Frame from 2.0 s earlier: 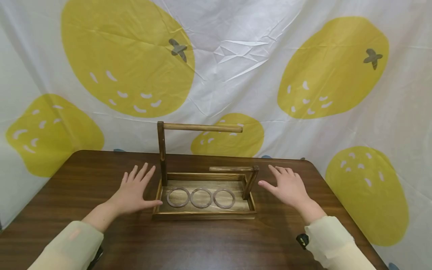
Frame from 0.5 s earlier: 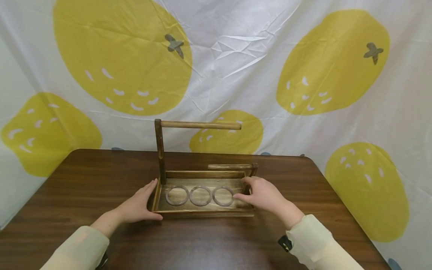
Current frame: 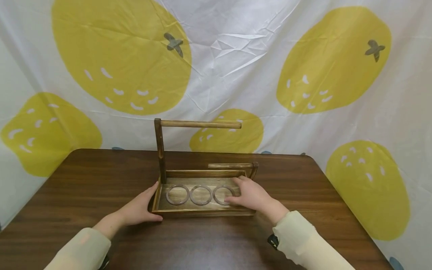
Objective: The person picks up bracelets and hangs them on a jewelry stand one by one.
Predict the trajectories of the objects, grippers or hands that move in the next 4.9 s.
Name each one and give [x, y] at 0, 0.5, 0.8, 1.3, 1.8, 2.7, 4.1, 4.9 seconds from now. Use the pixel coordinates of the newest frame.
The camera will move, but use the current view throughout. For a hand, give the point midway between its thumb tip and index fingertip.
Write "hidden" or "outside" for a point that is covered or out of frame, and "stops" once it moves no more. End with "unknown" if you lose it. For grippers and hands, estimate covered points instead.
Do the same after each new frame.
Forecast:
right hand: [229, 186] [222, 188] [221, 188] [221, 190] [220, 191] [220, 190] [223, 187] [224, 188]

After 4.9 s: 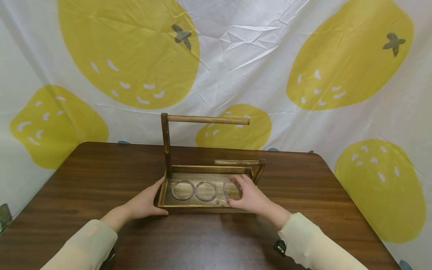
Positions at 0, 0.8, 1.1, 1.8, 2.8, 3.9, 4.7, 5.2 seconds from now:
translucent pale purple bangle: [232, 190] [237, 187] [240, 185] [245, 179] [250, 164] [256, 149] [259, 139] [260, 136]
right hand: [230, 186] [234, 184] [237, 182] [243, 175] [249, 160] [256, 143] [258, 133] [260, 129]

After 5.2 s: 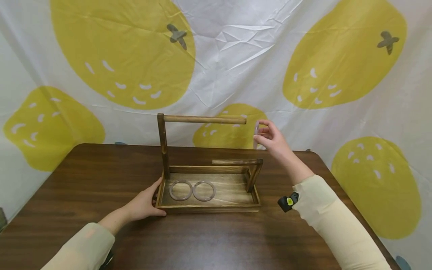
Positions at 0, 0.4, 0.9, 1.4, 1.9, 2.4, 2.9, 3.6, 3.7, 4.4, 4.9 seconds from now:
translucent pale purple bangle: [257, 135] [254, 132] [251, 130] [249, 127] [249, 125] [247, 123] [246, 120] [242, 118] [242, 118] [237, 116] [233, 116]
right hand: [257, 129] [254, 127] [250, 124] [249, 122] [249, 119] [246, 118] [246, 115] [242, 114] [241, 114] [235, 112] [233, 113]

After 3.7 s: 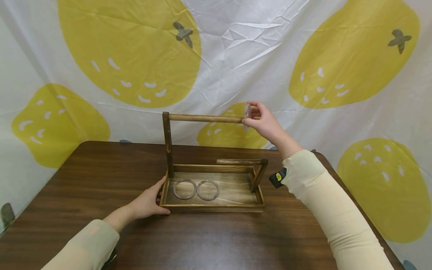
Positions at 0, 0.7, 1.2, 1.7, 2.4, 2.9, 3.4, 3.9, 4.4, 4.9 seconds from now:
translucent pale purple bangle: [247, 117] [242, 116] [239, 116] [233, 115] [221, 115] [214, 115] [207, 116] [203, 117] [198, 120] [194, 122]
right hand: [246, 113] [241, 112] [238, 112] [232, 112] [221, 113] [213, 113] [208, 113] [203, 115] [199, 118] [195, 120]

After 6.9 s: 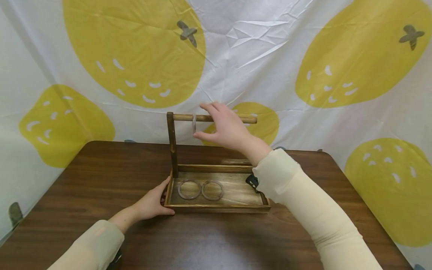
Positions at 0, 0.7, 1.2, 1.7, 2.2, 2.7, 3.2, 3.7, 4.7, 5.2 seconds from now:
right hand: [200, 120] [202, 146] [200, 164] unknown

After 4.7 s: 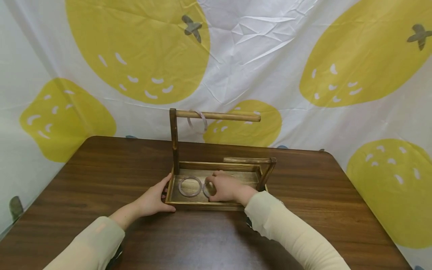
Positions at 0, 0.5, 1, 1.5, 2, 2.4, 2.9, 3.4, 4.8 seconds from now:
translucent pale purple bangle: [213, 188] [212, 188] [211, 186] [208, 186] [204, 186] [199, 184] [196, 180] [194, 177] [208, 158]
right hand: [210, 187] [211, 183] [209, 182] [206, 182] [203, 181] [198, 180] [195, 176] [194, 173] [206, 156]

